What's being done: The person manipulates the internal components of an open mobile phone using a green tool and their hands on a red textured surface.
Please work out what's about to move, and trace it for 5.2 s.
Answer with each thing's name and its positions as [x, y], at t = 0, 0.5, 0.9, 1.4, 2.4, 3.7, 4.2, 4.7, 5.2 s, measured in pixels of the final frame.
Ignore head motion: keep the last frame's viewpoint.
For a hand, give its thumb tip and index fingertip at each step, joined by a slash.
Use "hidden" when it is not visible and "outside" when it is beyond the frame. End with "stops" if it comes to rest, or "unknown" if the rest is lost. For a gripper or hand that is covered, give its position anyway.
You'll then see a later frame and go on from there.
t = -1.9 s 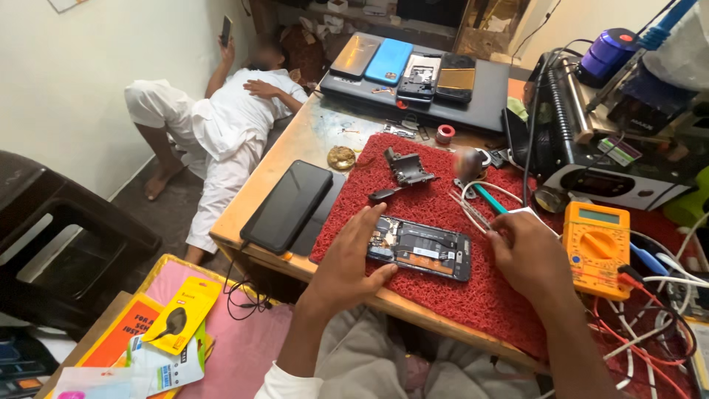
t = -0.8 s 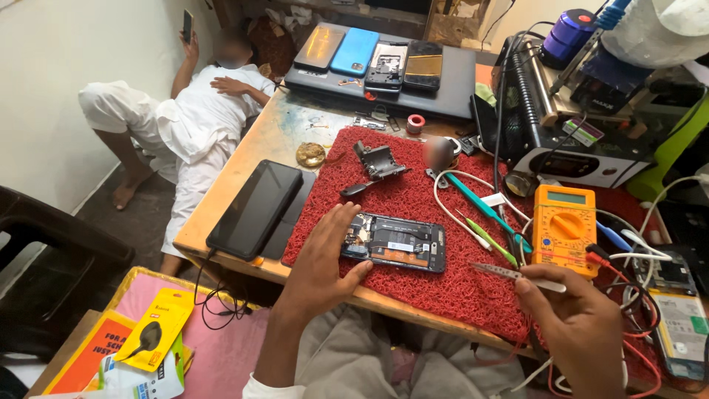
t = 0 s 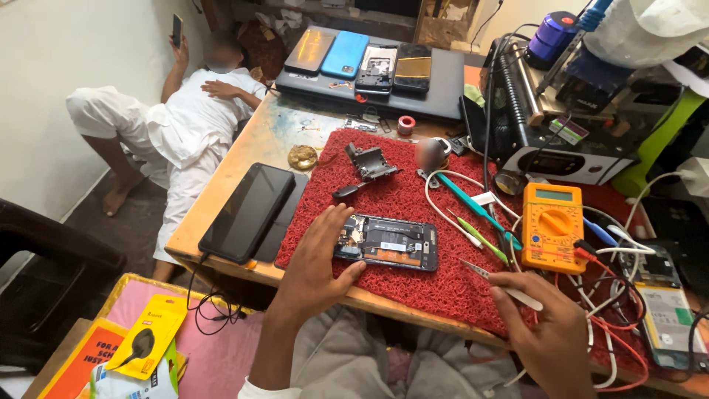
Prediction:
metal tweezers: [502, 286] [449, 186] [460, 199] [416, 214] stops
green precision screwdriver: [481, 238] [481, 238] [481, 238] [479, 218] [467, 237] hidden hidden [451, 228] [447, 227]
right hand: [496, 292]/[497, 278] [449, 178]/[449, 174] [473, 207]/[480, 188] [485, 229]/[490, 226] [478, 244]/[470, 234] [451, 223]/[459, 221] [453, 222]/[450, 221] [444, 198]/[479, 212] [445, 208]/[458, 201]

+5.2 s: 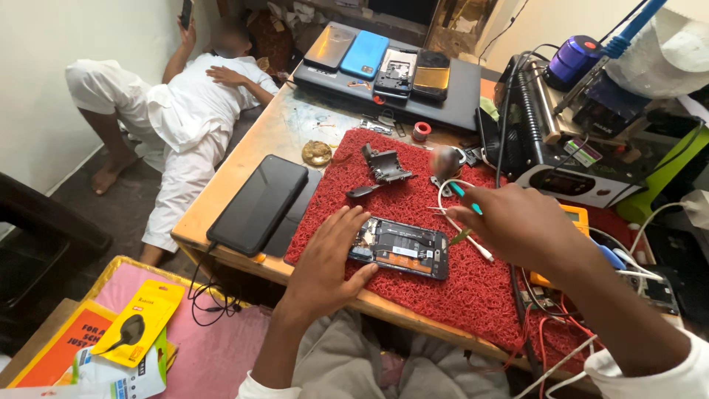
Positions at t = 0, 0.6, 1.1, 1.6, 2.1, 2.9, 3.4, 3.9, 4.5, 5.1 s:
green precision screwdriver: [461, 236] [460, 233] [462, 238] [467, 236] [482, 229] [488, 269] [485, 266] [491, 270] [496, 266] [492, 263]
left hand: [374, 266]/[365, 212] [374, 265]/[366, 215] [374, 265]/[368, 216] [375, 265]/[368, 214] [376, 268]/[365, 211] [442, 274]/[441, 265] [395, 153]/[394, 147] [416, 158]/[412, 154] [454, 311]/[452, 283] [453, 313]/[450, 289]
right hand: [459, 218]/[471, 211] [468, 228]/[450, 215] [472, 237]/[473, 213] [474, 236]/[462, 220] [479, 240]/[469, 226] [492, 278]/[493, 267] [486, 274]/[491, 267] [494, 275]/[492, 269] [489, 269]/[492, 261] [486, 265]/[492, 258]

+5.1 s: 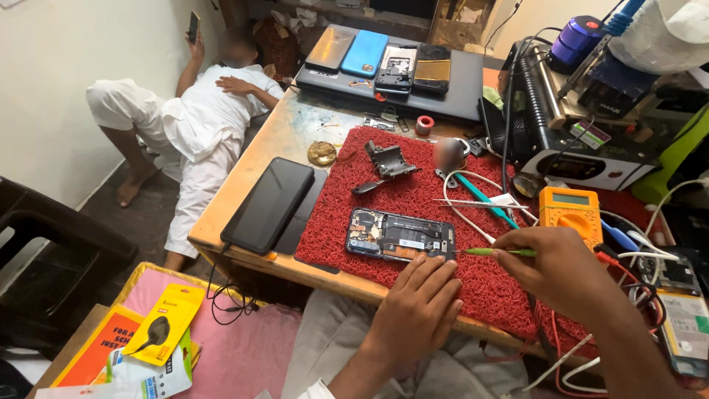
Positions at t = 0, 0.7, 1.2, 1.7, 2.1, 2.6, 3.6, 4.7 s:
green precision screwdriver: [498, 253] [469, 243] [460, 238] [458, 233] [455, 235] [472, 232] [487, 240] [537, 280]
left hand: [459, 304]/[456, 281] [459, 304]/[455, 281] [457, 304]/[453, 282] [456, 303]/[453, 281] [456, 303]/[453, 282] [455, 302]/[453, 281] [454, 302]/[452, 280] [457, 245]/[459, 246]
right hand: [492, 255]/[499, 248] [477, 240]/[492, 243] [479, 236]/[492, 234] [453, 217]/[468, 222] [463, 229]/[466, 208] [475, 230]/[468, 219] [476, 230]/[466, 212] [513, 269]/[516, 260]

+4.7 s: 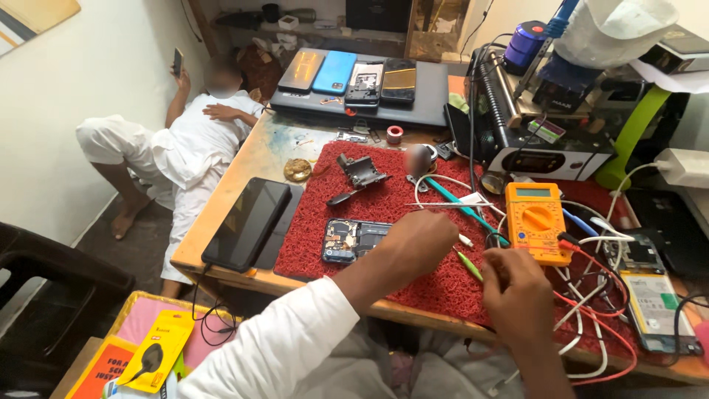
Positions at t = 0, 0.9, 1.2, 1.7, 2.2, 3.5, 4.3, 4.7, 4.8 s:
metal tweezers: [449, 205] [436, 209] [454, 235] [450, 259] [446, 257] [399, 173] [412, 206] stops
green precision screwdriver: [473, 269] [466, 269] [466, 269] [466, 269] [466, 269] [466, 269] [436, 271] [396, 271] [390, 271]
left hand: [433, 245]/[436, 247] [419, 247]/[412, 244] [405, 265]/[402, 258] [411, 276]/[409, 264] [410, 277]/[408, 264] [408, 275]/[405, 263] [410, 296]/[407, 283] [409, 301]/[410, 286] [408, 302]/[408, 286]
right hand: [485, 264]/[488, 255] [454, 222]/[444, 204] [477, 244]/[472, 235] [468, 272]/[466, 261] [465, 272]/[461, 261] [406, 178]/[407, 168] [483, 287]/[487, 273] [465, 274]/[467, 260] [461, 274]/[463, 260]

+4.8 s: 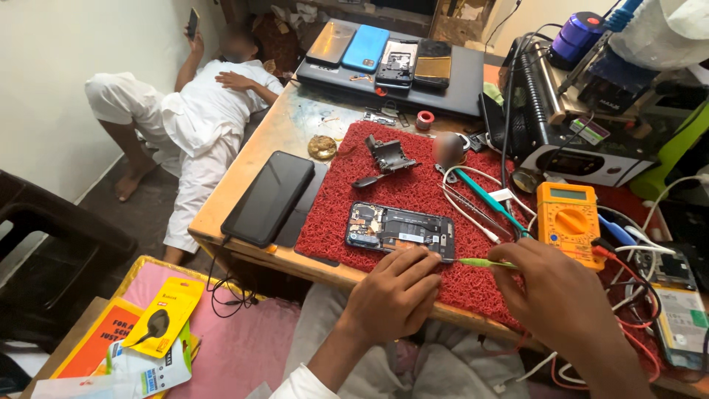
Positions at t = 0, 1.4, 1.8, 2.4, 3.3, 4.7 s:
green precision screwdriver: [487, 263] hidden hidden [447, 248] [468, 237] [504, 254]
left hand: [435, 294]/[435, 277] [432, 291]/[432, 278] [433, 292]/[434, 278] [434, 292]/[433, 280] [433, 289]/[431, 279] [441, 265]/[439, 254]
right hand: [492, 270]/[494, 256] [455, 247]/[453, 242] [458, 254]/[481, 252] [453, 243]/[437, 219] [459, 249]/[451, 223] [502, 259]/[506, 246]

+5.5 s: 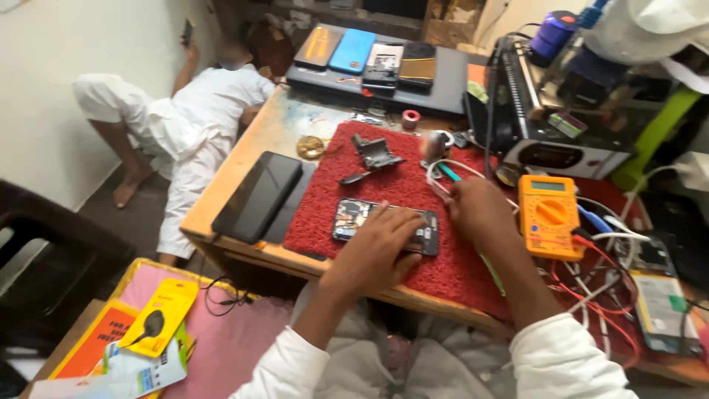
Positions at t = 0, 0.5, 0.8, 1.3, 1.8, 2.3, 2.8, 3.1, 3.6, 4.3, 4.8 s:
metal tweezers: [443, 192] [464, 259] [448, 254] [443, 254] [448, 254] [448, 254] [447, 253] [449, 254] [445, 252] [437, 252] [438, 252]
left hand: [418, 259]/[423, 222] [418, 258]/[416, 249] stops
right hand: [448, 201]/[452, 198] [476, 277]/[473, 263] [461, 271]/[460, 259] [456, 271]/[454, 258] [463, 271]/[461, 258] [465, 271]/[462, 259] [460, 269]/[459, 258] [462, 271]/[460, 261] [465, 266]/[459, 254] [447, 265]/[447, 257] [448, 263]/[450, 255]

